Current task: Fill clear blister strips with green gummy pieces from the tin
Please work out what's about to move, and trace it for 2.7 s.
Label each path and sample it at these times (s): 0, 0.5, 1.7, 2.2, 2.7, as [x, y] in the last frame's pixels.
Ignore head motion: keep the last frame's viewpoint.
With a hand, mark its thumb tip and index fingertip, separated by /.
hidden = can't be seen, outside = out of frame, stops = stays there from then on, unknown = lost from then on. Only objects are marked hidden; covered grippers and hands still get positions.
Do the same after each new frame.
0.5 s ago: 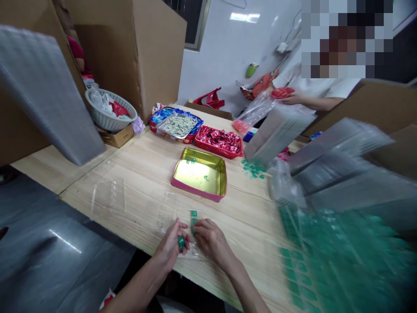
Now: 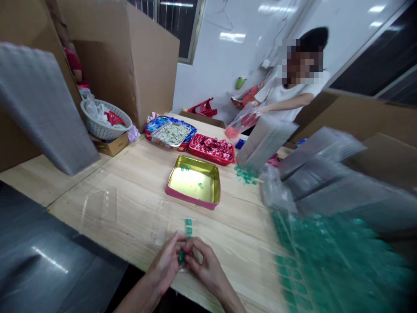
green gummy piece: [183, 244] [190, 239] stops
green gummy piece: [181, 257] [190, 255] [190, 249] stops
left hand: [179, 231]/[186, 239] [190, 248]/[190, 245] [183, 252]/[180, 252] unknown
right hand: [188, 254]/[186, 253] [190, 261]/[189, 254] [193, 252]/[188, 250] [192, 169]/[188, 163] [193, 184]/[192, 180]

